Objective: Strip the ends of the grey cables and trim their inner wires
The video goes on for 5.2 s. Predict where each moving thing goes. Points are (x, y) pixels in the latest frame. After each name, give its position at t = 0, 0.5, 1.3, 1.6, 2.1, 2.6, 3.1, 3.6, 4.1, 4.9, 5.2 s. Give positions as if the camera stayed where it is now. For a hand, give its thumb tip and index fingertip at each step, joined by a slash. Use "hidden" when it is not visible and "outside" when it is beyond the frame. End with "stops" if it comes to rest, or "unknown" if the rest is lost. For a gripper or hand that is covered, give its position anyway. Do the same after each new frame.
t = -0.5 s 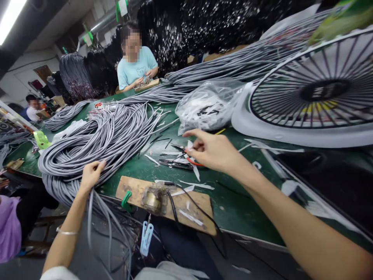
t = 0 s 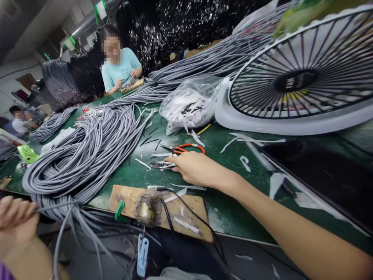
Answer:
grey cable: (96, 186) (112, 157) (119, 176) (120, 175) (116, 178) (117, 177) (114, 175) (110, 174) (113, 174) stops
thin black pick tool: hidden hidden (200, 137) (181, 147) (162, 147) (162, 147) (163, 147) (163, 147) hidden hidden hidden
right hand: (179, 167)/(167, 163) (157, 157)/(152, 158) (169, 133)/(171, 144) (158, 143)/(165, 152) (161, 148)/(164, 159) (160, 150)/(166, 164) (159, 152)/(162, 163) (160, 149)/(167, 161) (159, 151)/(167, 165) (160, 150)/(166, 158) (161, 151)/(168, 159)

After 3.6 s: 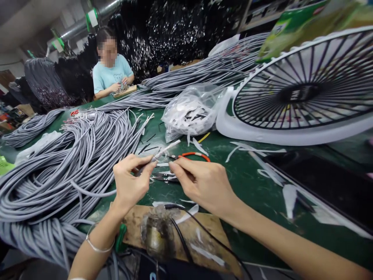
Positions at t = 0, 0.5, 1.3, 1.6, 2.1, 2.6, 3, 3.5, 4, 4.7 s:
grey cable: (108, 194) (112, 194) (113, 193) (112, 192) (115, 195) (111, 192) (115, 192) (117, 194) (110, 193) (115, 193)
thin black pick tool: (173, 159) hidden hidden hidden hidden (167, 159) (166, 159) (165, 159) (164, 159) (177, 177)
left hand: (154, 162)/(154, 159) (158, 165)/(161, 163) (158, 163)/(159, 162) (157, 165)/(161, 164) (160, 168)/(163, 167) (153, 161)/(158, 162) (162, 166)/(165, 177) (158, 168)/(164, 164) (154, 157)/(158, 168) (160, 164)/(165, 168)
right hand: (172, 162)/(176, 175) (171, 164)/(179, 181) (171, 163)/(176, 172) (173, 164)/(178, 172) (172, 164)/(177, 176) (170, 163)/(173, 170) (169, 163)/(173, 173) (168, 163)/(171, 177) (163, 163)/(170, 178) (164, 166)/(168, 181)

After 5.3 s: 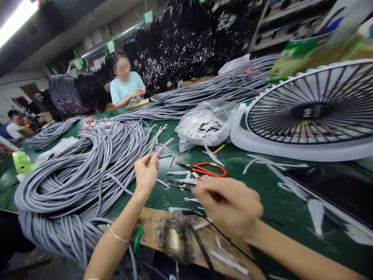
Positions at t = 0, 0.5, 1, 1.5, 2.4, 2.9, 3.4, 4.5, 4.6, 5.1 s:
grey cable: (127, 191) (136, 191) (135, 190) (135, 187) (139, 188) (136, 182) (142, 175) (144, 178) (145, 178) (151, 186)
thin black pick tool: (214, 196) (204, 169) (196, 173) (198, 165) (200, 198) (212, 218) (197, 160) (224, 149) (224, 154) (211, 180)
left hand: (155, 154)/(159, 159) (185, 164)/(180, 164) (179, 158)/(171, 165) (167, 153)/(161, 161) (189, 167)/(184, 166) (175, 158)/(174, 163) (182, 164)/(180, 175) (185, 165)/(178, 177) (185, 165)/(177, 178) (195, 169)/(188, 182)
right hand: (188, 188)/(192, 196) (181, 165)/(182, 167) (178, 168)/(180, 169) (185, 161)/(186, 164) (189, 177)/(178, 178) (187, 199)/(185, 210) (195, 168)/(187, 172) (216, 155)/(209, 168) (204, 156)/(205, 161) (199, 163)/(195, 173)

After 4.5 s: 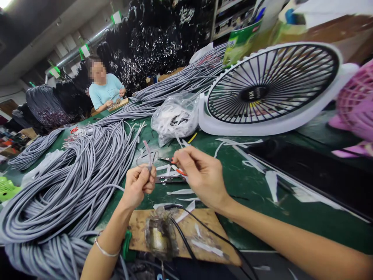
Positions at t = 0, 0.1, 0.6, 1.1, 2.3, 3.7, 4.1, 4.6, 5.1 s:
grey cable: (118, 187) (119, 188) (126, 195) (122, 193) (118, 185) (114, 185) (116, 184) (115, 184) (119, 185)
thin black pick tool: (182, 146) (184, 151) (178, 177) (179, 157) (184, 171) (199, 175) (194, 161) (186, 180) (192, 172)
left hand: (151, 168)/(151, 179) (151, 168)/(151, 180) (161, 170)/(161, 182) (152, 171)/(155, 182) (158, 183)/(154, 188) (156, 176)/(164, 181) (158, 177)/(165, 172) (152, 174)/(157, 163) (158, 176)/(164, 165)
right hand: (176, 153)/(174, 166) (167, 156)/(171, 159) (165, 163)/(165, 172) (166, 149)/(170, 159) (160, 168)/(159, 173) (165, 167)/(161, 169) (168, 158)/(166, 162) (166, 169)/(167, 185) (173, 162)/(174, 179)

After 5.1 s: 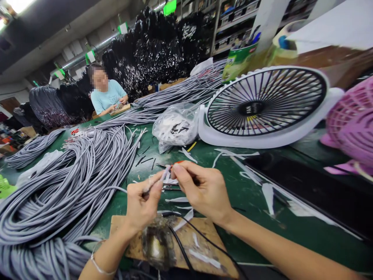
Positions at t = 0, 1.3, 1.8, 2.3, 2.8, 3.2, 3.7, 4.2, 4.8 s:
grey cable: (121, 189) (117, 196) (123, 182) (120, 182) (122, 181) (125, 182) (117, 184) (129, 176) (121, 181)
thin black pick tool: (194, 180) hidden (196, 160) (192, 170) (189, 182) (203, 160) (190, 157) hidden hidden
left hand: (159, 182)/(165, 171) (160, 177)/(163, 166) (175, 181)/(180, 180) (164, 179)/(169, 183) (162, 177)/(168, 176) (171, 184)/(174, 179) (148, 169)/(152, 157) (161, 178)/(171, 179) (155, 170)/(156, 164)
right hand: (175, 169)/(175, 186) (210, 108)/(209, 128) (176, 161)/(183, 171) (183, 167)/(179, 173) (177, 168)/(176, 178) (176, 165)/(182, 174) (168, 165)/(165, 160) (181, 167)/(177, 178) (173, 185)/(186, 191)

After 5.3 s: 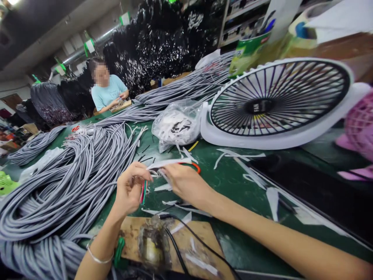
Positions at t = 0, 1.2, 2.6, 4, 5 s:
orange-handled scissors: (189, 166) (189, 166) (189, 166) (182, 167) (182, 177)
grey cable: (112, 184) (112, 187) (115, 186) (109, 188) (108, 194)
black thread snips: (166, 176) (184, 181) (180, 168) (155, 204) (155, 204)
left hand: (147, 177)/(150, 183) (157, 177)/(161, 177) (151, 171)/(152, 173) (145, 173)/(153, 174) (143, 170)/(146, 178)
right hand: (167, 173)/(160, 175) (163, 179)/(164, 179) (161, 164)/(164, 180) (162, 172)/(174, 169) (167, 169)/(180, 177)

